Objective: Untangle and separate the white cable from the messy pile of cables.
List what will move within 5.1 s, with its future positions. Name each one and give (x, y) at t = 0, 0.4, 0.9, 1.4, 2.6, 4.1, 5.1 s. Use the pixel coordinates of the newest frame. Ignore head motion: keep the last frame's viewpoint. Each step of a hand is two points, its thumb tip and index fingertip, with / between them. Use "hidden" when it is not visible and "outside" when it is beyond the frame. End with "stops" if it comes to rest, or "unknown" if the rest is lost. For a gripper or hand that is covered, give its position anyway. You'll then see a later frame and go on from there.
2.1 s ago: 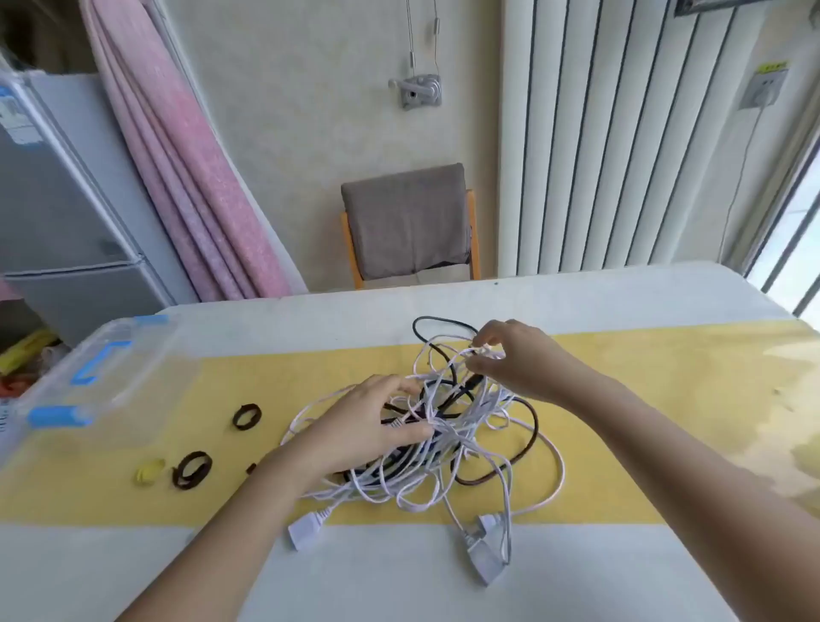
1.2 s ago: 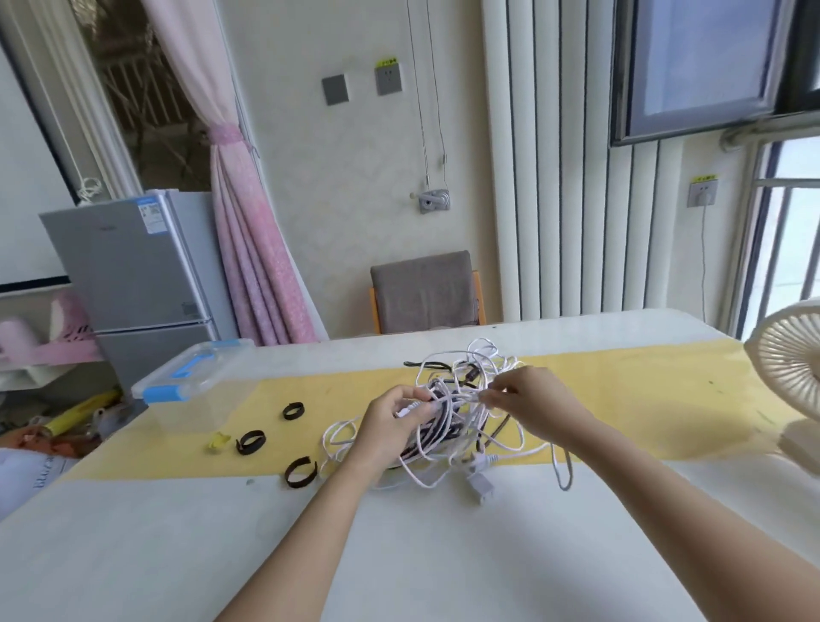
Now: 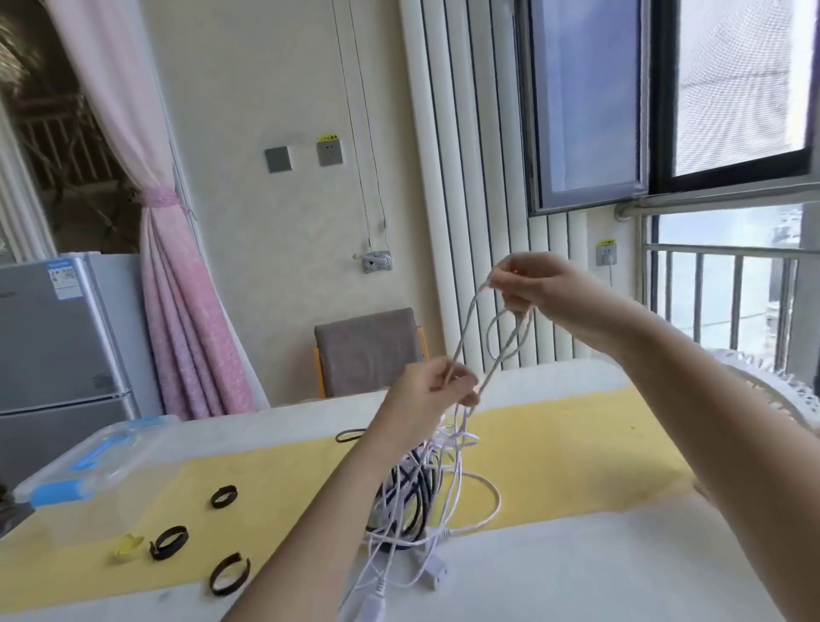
white power cable: (464, 385) (440, 363) (426, 383) (441, 387) (437, 506) (447, 478) (405, 535)
tangled bundle of black and white cables: (413, 487) (393, 488) (391, 493) (374, 446) (359, 557) (359, 513) (354, 500)
left hand: (472, 385)/(475, 388) (356, 286)/(364, 288) (413, 282)/(392, 310) (336, 328)/(345, 342) outside/(359, 488) (342, 459)/(332, 451) (370, 502)/(341, 486)
right hand: (488, 276)/(488, 292) (529, 324)/(524, 336) (435, 268)/(429, 294) (489, 286)/(482, 304) (445, 411)/(472, 446) (425, 309)/(420, 332) (361, 494)/(359, 501)

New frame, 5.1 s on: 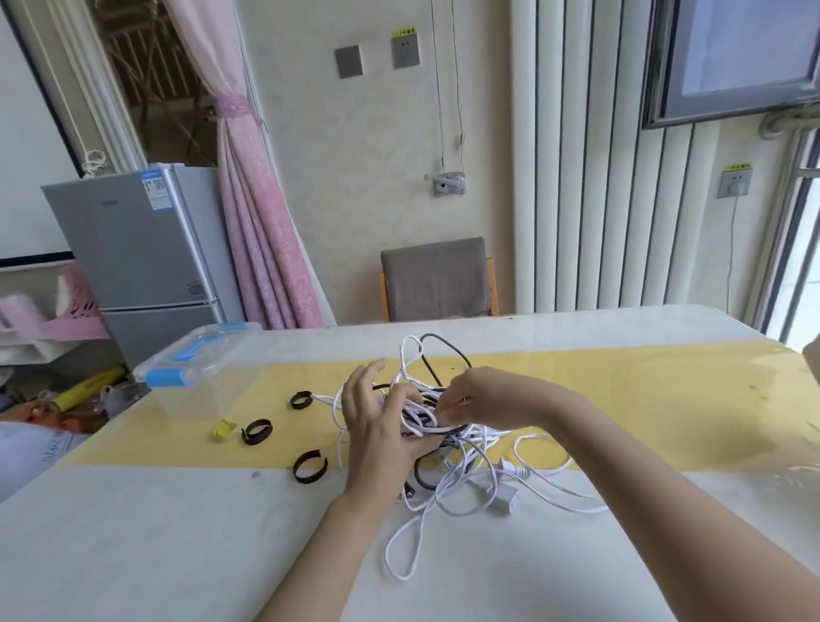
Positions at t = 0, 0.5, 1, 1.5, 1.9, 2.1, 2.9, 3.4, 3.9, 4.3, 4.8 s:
white power cable: (480, 462) (549, 436) (547, 460) (549, 475) (540, 455) (515, 422) (541, 427) (538, 431) (530, 425) (531, 410) (532, 411)
tangled bundle of black and white cables: (429, 421) (439, 405) (458, 433) (460, 435) (454, 422) (449, 364) (451, 381) (443, 391) (440, 392) (446, 376) (456, 385)
left hand: (445, 425)/(417, 406) (329, 363)/(341, 365) (426, 400)/(440, 353) (482, 414)/(482, 371) (441, 366)/(430, 363) (427, 288)/(427, 277) (442, 381)/(440, 370) (434, 398)/(438, 377) (408, 389)/(403, 390) (361, 371)/(376, 366) (441, 387)/(434, 342)
right hand: (438, 416)/(435, 422) (554, 256)/(545, 269) (565, 363)/(560, 379) (505, 402)/(493, 406) (501, 326)/(494, 339) (503, 287)/(498, 299) (582, 337)/(562, 324) (472, 368)/(471, 382) (457, 357)/(450, 363) (535, 283)/(523, 286) (523, 286)/(513, 295)

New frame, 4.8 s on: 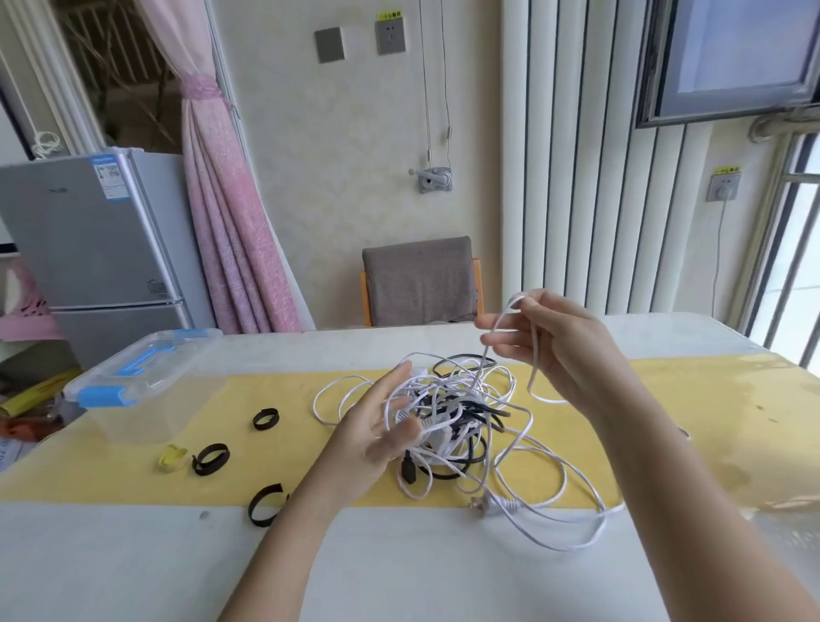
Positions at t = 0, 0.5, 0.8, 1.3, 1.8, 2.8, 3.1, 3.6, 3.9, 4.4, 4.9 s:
white power cable: (532, 449) (551, 452) (558, 476) (540, 486) (524, 477) (547, 460) (559, 463) (613, 486) (569, 393) (615, 495) (595, 428)
tangled bundle of black and white cables: (442, 417) (437, 422) (434, 425) (428, 428) (421, 427) (444, 432) (430, 442) stops
left hand: (423, 426)/(416, 362) (436, 444)/(400, 445) (439, 449)/(403, 446) (389, 433)/(407, 405) (442, 442)/(421, 438) (420, 417)/(399, 407) (526, 501)/(518, 474) (533, 494)/(510, 512) (398, 181)/(434, 188) (568, 340)/(532, 382) (350, 277)/(315, 310)
right hand: (522, 299)/(510, 309) (553, 313)/(559, 303) (508, 396)/(496, 388) (477, 441)/(472, 440) (451, 391)/(456, 403) (547, 501)/(556, 485) (573, 533)/(564, 506) (768, 475)/(729, 467) (726, 490)/(707, 485) (601, 326)/(570, 361) (626, 284)/(612, 315)

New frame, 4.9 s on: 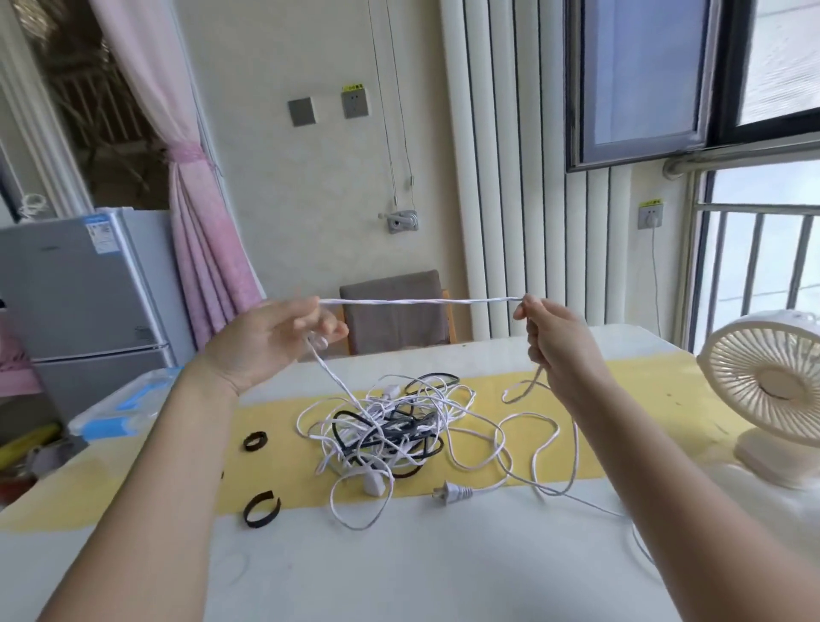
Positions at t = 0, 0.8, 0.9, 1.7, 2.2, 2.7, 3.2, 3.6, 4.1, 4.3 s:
white power cable: (500, 398) (492, 439) (492, 436) (514, 411) (494, 389) (488, 416) (508, 411) (504, 402) (498, 423) (494, 438)
tangled bundle of black and white cables: (387, 430) (387, 430) (387, 430) (400, 426) (373, 375) (380, 424) (381, 435) (360, 381) (377, 487) (376, 498)
left hand: (317, 300)/(294, 326) (418, 346)/(419, 377) (413, 348)/(403, 375) (435, 366)/(432, 391) (375, 207)/(387, 225) (451, 314)/(438, 341) (389, 382)/(378, 410) (375, 175)/(371, 210) (439, 328)/(419, 349) (438, 345)/(430, 362)
right hand: (526, 297)/(516, 320) (424, 347)/(408, 348) (430, 351)/(417, 352) (523, 293)/(505, 301) (495, 290)/(483, 314) (447, 312)/(456, 349) (530, 268)/(526, 296) (483, 299)/(477, 332) (446, 335)/(448, 351) (430, 336)/(433, 363)

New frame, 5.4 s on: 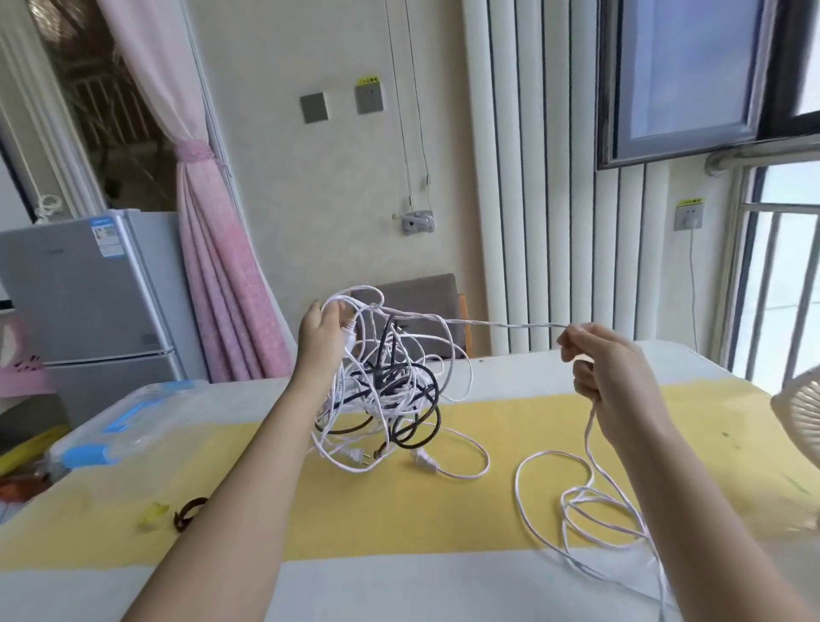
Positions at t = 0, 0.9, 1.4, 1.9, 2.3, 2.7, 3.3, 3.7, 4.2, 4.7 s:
white power cable: (577, 475) (596, 513) (568, 510) (589, 512) (568, 513) (598, 505) (544, 495) (557, 498) (550, 530) (528, 522)
tangled bundle of black and white cables: (384, 385) (393, 429) (394, 426) (393, 435) (401, 439) (380, 439) (398, 435) (389, 478) (391, 500) (388, 498)
left hand: (333, 307)/(347, 307) (361, 509)/(373, 470) (419, 432)/(439, 417) (278, 437)/(288, 426) (335, 400)/(305, 369) (444, 455)/(426, 427) (344, 409)/(337, 435) (361, 455)/(356, 451) (388, 437)/(422, 395) (411, 425)/(399, 435)
right hand: (573, 334)/(562, 346) (464, 466)/(457, 467) (481, 426)/(473, 444) (562, 355)/(547, 362) (529, 406)/(502, 379) (438, 438)/(448, 446) (478, 348)/(476, 368) (485, 410)/(481, 429) (455, 503)/(450, 516) (424, 472)/(426, 492)

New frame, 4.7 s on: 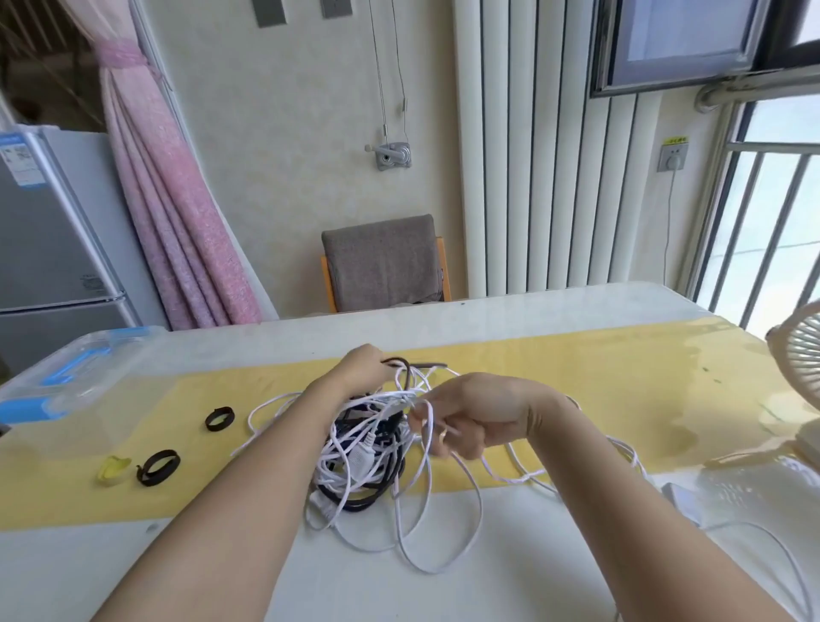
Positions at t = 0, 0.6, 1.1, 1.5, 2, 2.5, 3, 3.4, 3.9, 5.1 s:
white power cable: (525, 462) (548, 434) (547, 453) (581, 447) (586, 444) (552, 450) (571, 445) (540, 458) (573, 452) (579, 447)
tangled bundle of black and white cables: (372, 442) (373, 318) (384, 398) (382, 421) (375, 407) (354, 338) (371, 383) (383, 390) (373, 402) (394, 414)
left hand: (394, 369)/(381, 379) (292, 272)/(300, 273) (320, 495)/(311, 456) unknown
right hand: (414, 416)/(417, 437) (498, 328)/(484, 341) (468, 417)/(456, 428) (452, 431)/(452, 434) (437, 434)/(449, 442) (475, 325)/(460, 344) (523, 321)/(508, 337) (458, 409)/(454, 364) (430, 395)/(437, 410) (406, 399)/(443, 421)

